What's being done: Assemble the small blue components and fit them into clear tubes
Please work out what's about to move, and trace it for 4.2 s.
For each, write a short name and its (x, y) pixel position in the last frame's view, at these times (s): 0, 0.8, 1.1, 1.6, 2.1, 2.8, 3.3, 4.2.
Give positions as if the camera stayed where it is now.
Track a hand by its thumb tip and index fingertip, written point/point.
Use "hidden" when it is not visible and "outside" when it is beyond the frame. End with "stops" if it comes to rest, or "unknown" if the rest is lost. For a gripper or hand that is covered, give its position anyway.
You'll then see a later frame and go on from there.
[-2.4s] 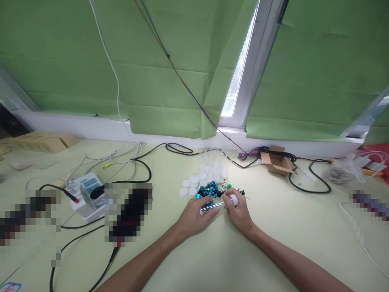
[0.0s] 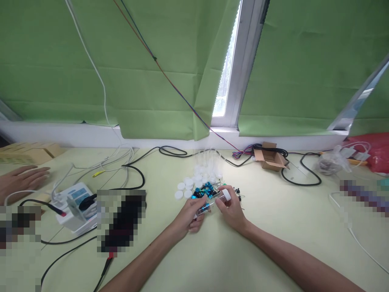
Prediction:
clear tube with white caps: (212, 203) (213, 200) (214, 200) (215, 199) (223, 193) (233, 163) (230, 166) (229, 164)
left hand: (206, 195)/(209, 211) (211, 202)/(210, 208) (211, 205)/(212, 205) (210, 208)/(211, 201) (203, 200)/(205, 197) (204, 201)/(206, 205) (204, 202)/(207, 207) (204, 204)/(208, 210)
right hand: (216, 198)/(218, 192) (217, 195)/(220, 190) (217, 199)/(220, 190) (216, 200)/(220, 190) (224, 192)/(232, 182) (231, 158)/(237, 161) (228, 162)/(235, 164) (217, 169)/(215, 164)

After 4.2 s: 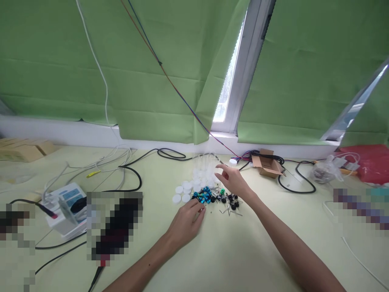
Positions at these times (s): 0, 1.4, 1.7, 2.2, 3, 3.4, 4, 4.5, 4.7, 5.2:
small blue component: hidden hidden hidden hidden hidden hidden (203, 200) (207, 207) stops
left hand: (203, 209)/(207, 215) (204, 211)/(206, 218) (204, 210)/(206, 218) (199, 207)/(202, 211) (200, 209)/(202, 211) (200, 209)/(202, 212) (201, 197)/(201, 210) (209, 206)/(206, 206) stops
right hand: (217, 174)/(215, 168) (217, 174)/(217, 177) (217, 174)/(216, 164) (210, 196)/(213, 199) (216, 201)/(212, 204) (214, 199)/(211, 203) (208, 204)/(205, 206) (211, 211)/(206, 213) (212, 211)/(207, 212) (212, 212)/(207, 209)

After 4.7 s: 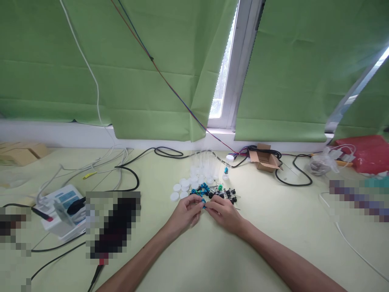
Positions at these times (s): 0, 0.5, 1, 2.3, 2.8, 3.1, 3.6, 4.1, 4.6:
thin metal pin: hidden hidden hidden hidden hidden hidden hidden (219, 183) (227, 181)
right hand: (209, 208)/(205, 209) (209, 209)/(204, 206) (217, 196)/(214, 191) (218, 197)/(213, 190) (220, 195)/(214, 190) (220, 193)/(214, 190) (220, 191)/(213, 189) (225, 186)/(219, 185) (232, 181)/(229, 180)

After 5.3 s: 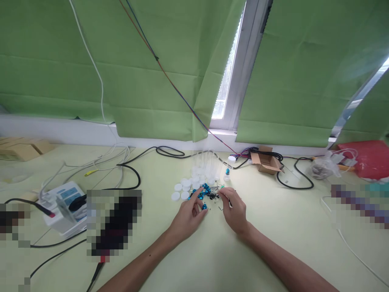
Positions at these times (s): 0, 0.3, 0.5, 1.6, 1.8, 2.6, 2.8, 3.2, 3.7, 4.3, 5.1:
thin metal pin: (216, 191) (211, 197) (209, 197) (204, 201) (204, 201) hidden hidden hidden hidden hidden hidden
left hand: (206, 209)/(205, 189) (207, 209)/(210, 200) (207, 209)/(208, 201) (202, 205)/(205, 202) (201, 205)/(205, 202) (204, 208)/(205, 194) stops
right hand: (224, 195)/(218, 194) (220, 199)/(213, 199) (220, 199)/(213, 198) (207, 208)/(205, 211) (207, 209)/(204, 211) (215, 201)/(215, 206) (216, 199)/(216, 205) (216, 199)/(216, 204) (215, 200)/(216, 205) (215, 201)/(215, 207) (213, 202)/(213, 208)

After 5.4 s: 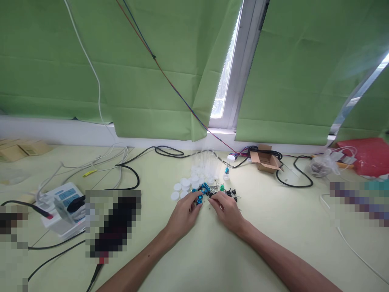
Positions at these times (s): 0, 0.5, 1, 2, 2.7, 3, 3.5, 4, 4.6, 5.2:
small blue component: (199, 200) (197, 196) (198, 198) (199, 197) (201, 200) (203, 204) stops
left hand: (200, 203)/(204, 195) (199, 198)/(199, 191) (200, 200)/(201, 192) (202, 201)/(202, 194) (204, 202)/(203, 197) (208, 206)/(206, 200) (209, 208)/(208, 203) stops

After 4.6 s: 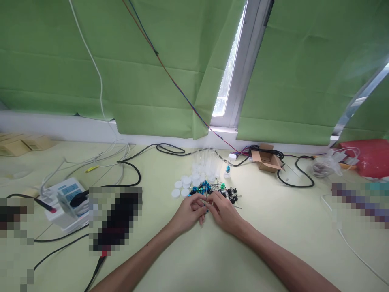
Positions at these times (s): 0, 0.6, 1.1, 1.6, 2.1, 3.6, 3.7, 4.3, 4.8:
right hand: (209, 204)/(208, 206) (213, 198)/(210, 200) (221, 190)/(219, 189) (219, 201)/(221, 200) (229, 202)/(223, 203) (228, 200)/(222, 203) (228, 200)/(222, 203) (229, 201)/(223, 203) (224, 193)/(222, 197)

